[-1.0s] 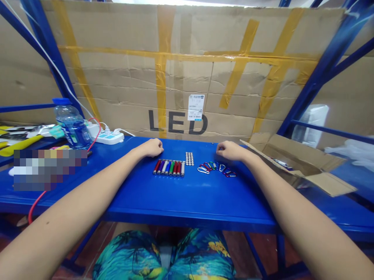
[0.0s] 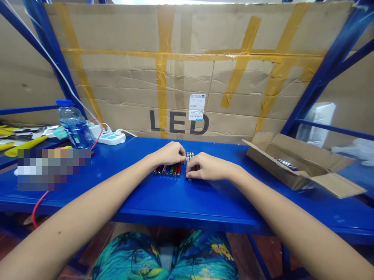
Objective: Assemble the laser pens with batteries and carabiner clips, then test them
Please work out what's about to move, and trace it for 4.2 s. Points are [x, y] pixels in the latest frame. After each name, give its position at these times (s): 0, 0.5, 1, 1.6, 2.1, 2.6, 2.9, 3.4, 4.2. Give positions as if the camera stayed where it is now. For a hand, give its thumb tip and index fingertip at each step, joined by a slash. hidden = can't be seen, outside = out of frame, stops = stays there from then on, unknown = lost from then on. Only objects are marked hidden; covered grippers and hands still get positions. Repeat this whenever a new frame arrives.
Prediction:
silver laser pen: [189, 176] [193, 179] [197, 181] [206, 170] [203, 150] [201, 150] [199, 151] [201, 151] [202, 154]
button cell battery: [188, 164] [188, 164] hidden hidden hidden hidden [198, 148] [201, 150] hidden
left hand: [184, 158]/[185, 162] [183, 156]/[182, 158] [190, 161]/[192, 165] [191, 164]/[193, 169] [187, 165]/[186, 168] [193, 149]/[194, 150] [197, 150]/[199, 149] [196, 151]/[199, 151] [189, 166]/[189, 168]
right hand: [188, 176]/[187, 179] [199, 187]/[199, 190] [207, 189]/[203, 182] [218, 176]/[209, 176] [201, 156]/[202, 158] [200, 154]/[199, 157] [197, 156]/[195, 157] [200, 156]/[196, 157] [202, 155]/[196, 156]

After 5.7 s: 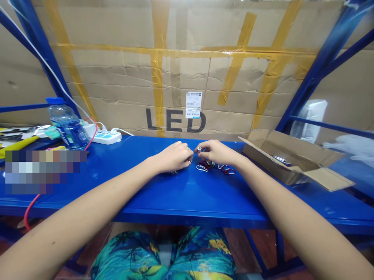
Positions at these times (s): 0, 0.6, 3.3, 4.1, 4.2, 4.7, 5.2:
silver laser pen: [199, 150] [196, 150] [172, 130] [188, 143] [188, 144] stops
button cell battery: [191, 162] [195, 147] hidden hidden hidden hidden hidden
left hand: [189, 160]/[187, 162] [194, 149]/[195, 146] [176, 130]/[177, 131] [190, 143]/[192, 147] [190, 144]/[191, 148] [192, 147]/[192, 147] [192, 147]/[192, 149]
right hand: [200, 155]/[196, 156] [192, 152]/[194, 157] [101, 279]/[82, 279] [197, 143]/[193, 146] [196, 144]/[193, 147] [192, 142]/[196, 146] [191, 144]/[197, 150]

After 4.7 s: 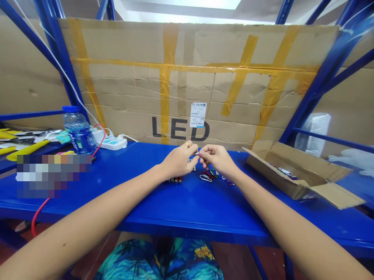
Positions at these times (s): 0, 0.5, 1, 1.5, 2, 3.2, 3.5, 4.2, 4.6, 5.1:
silver carabiner clip: [206, 178] [206, 178] [206, 178] [206, 178] [206, 178] [205, 165] [205, 159] [203, 155] stops
right hand: [197, 152]/[201, 156] [196, 154]/[202, 159] [198, 150]/[203, 156] [198, 149]/[203, 156] [197, 149]/[204, 159] [207, 163]/[208, 166] [204, 161]/[205, 163] [202, 153]/[207, 156] stops

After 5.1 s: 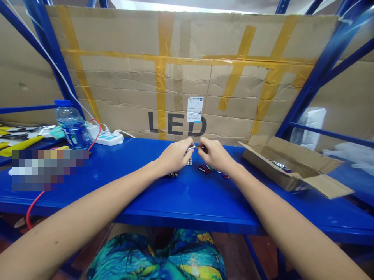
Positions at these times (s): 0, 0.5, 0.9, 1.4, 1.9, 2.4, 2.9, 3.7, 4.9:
silver laser pen: [190, 149] [188, 141] [192, 148] stops
silver carabiner clip: [198, 146] [200, 143] [200, 160] hidden hidden hidden hidden hidden hidden
left hand: [193, 151]/[193, 151] [186, 143]/[187, 141] [192, 148]/[194, 147] [169, 122]/[185, 131] [167, 122]/[185, 133] [168, 122]/[186, 135] [170, 123]/[188, 138] [171, 123]/[188, 139] [174, 125]/[189, 140]
right hand: [200, 149]/[201, 151] [204, 142]/[204, 144] [194, 150]/[195, 154] [195, 151]/[197, 154] [194, 152]/[188, 153] [194, 152]/[190, 152] [193, 154]/[186, 152] [193, 154]/[187, 154] [195, 151]/[188, 152]

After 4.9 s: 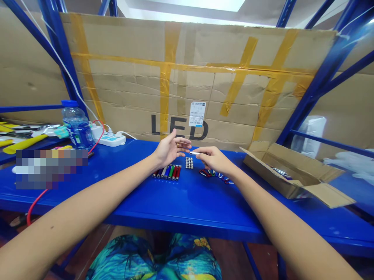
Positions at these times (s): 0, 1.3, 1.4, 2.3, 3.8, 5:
silver laser pen: [196, 153] [197, 153] [197, 152] [191, 146] [193, 154] [189, 155]
left hand: [177, 128]/[191, 143] [178, 128]/[191, 143] [178, 128]/[191, 144] [189, 146]/[190, 146] [183, 155]/[193, 159] [182, 153]/[184, 153]
right hand: [196, 155]/[190, 156] [199, 155]/[191, 154] [199, 154]/[191, 154] [194, 148]/[193, 147] [201, 155]/[193, 154] [195, 155]/[192, 156]

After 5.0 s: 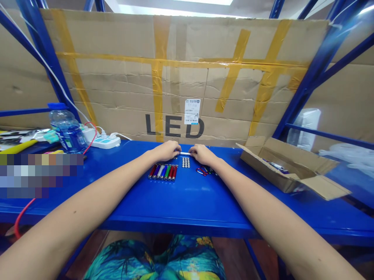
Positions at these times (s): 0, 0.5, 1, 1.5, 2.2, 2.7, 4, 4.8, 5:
left hand: [178, 152]/[181, 152] [179, 153]/[180, 156] [178, 154]/[180, 157] [175, 153]/[176, 155] [173, 160]/[173, 160] [170, 160]/[173, 160] [179, 165]/[180, 165] [175, 162]/[174, 163] [174, 161]/[172, 161]
right hand: [192, 153]/[189, 155] [192, 156]/[188, 157] [193, 155]/[188, 157] [197, 155]/[188, 153] [195, 152]/[188, 151] [174, 158]/[173, 159] [195, 168]/[196, 169] [195, 161]/[197, 163] [195, 160]/[197, 162]

